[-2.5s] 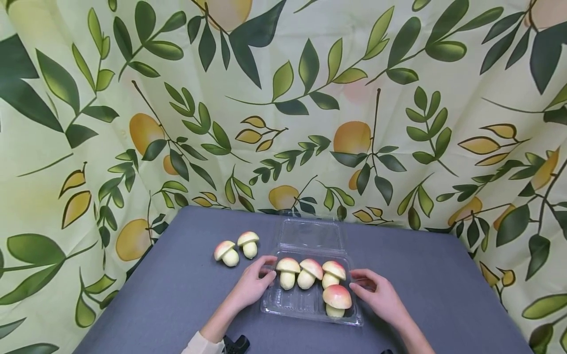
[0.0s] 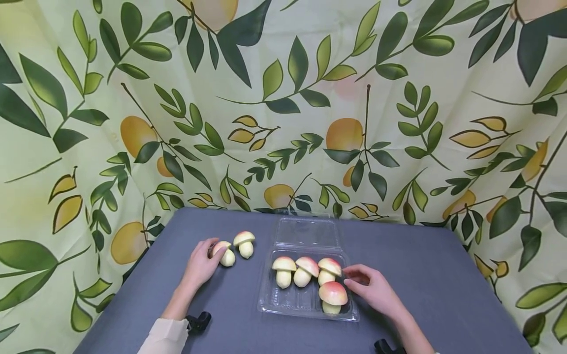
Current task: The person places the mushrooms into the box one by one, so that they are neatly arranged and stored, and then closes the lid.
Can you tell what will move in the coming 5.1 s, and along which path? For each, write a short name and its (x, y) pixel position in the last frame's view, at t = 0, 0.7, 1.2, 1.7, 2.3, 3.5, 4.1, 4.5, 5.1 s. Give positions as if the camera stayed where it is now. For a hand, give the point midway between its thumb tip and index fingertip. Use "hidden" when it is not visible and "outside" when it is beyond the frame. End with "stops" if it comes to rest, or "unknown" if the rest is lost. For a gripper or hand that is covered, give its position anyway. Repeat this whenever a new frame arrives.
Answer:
cream mushroom with red cap: (224, 253) (223, 253) (226, 246) (236, 246) (255, 252) (294, 279) (302, 291) (305, 295) (305, 294)
left hand: (222, 245) (221, 245) (225, 240) (237, 240) (258, 247) (301, 275) (312, 289) (313, 297) (314, 295)

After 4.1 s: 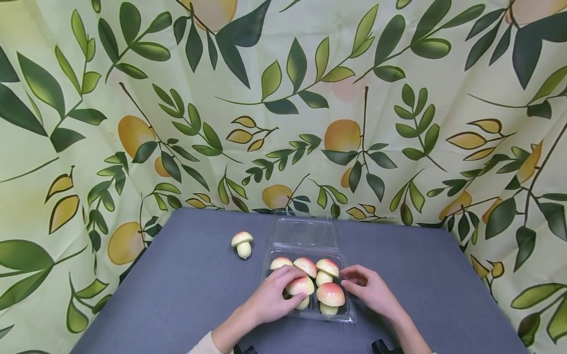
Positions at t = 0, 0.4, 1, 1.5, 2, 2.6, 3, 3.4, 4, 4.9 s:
left hand: (310, 290) (311, 297) (312, 296) (303, 285) (287, 269) (264, 251) (250, 240) (244, 235) (245, 235) (249, 238)

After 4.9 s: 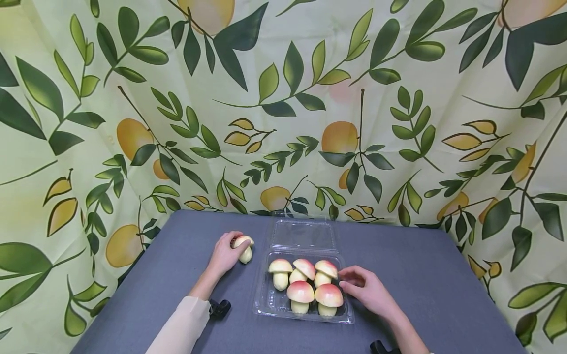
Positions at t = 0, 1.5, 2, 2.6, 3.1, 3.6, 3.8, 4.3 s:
cream mushroom with red cap: (244, 249) (253, 254) (260, 258) (270, 266) (275, 278) (277, 286) (277, 289) (278, 295)
left hand: (248, 240) (257, 246) (265, 251) (276, 260) (280, 273) (282, 283) (282, 286) (284, 296)

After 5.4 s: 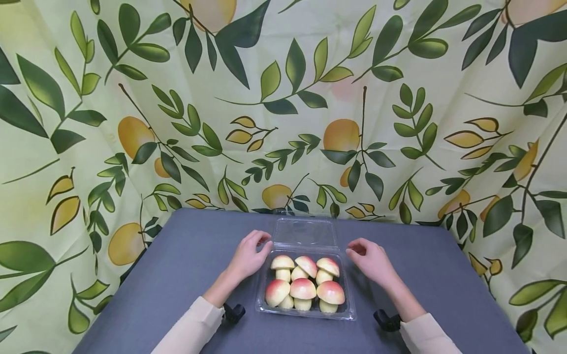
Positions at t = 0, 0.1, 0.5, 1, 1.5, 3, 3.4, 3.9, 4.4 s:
clear plastic hinged box: (306, 276) (306, 276) (306, 276) (306, 276) (306, 274) (307, 259) (307, 264) (308, 269) (307, 270)
left hand: (274, 243) (272, 241) (270, 235) (272, 235) (272, 234) (268, 220) (265, 228) (266, 240) (267, 251)
right hand: (353, 251) (352, 248) (348, 241) (344, 240) (344, 240) (357, 222) (359, 230) (357, 244) (354, 257)

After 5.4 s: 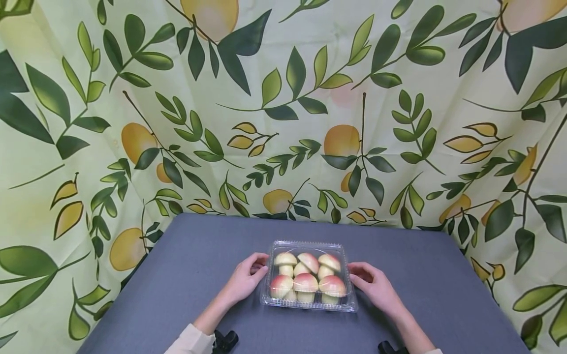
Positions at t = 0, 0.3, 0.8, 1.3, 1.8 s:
left hand: (271, 265) (272, 264) (271, 261) (274, 275) (277, 277)

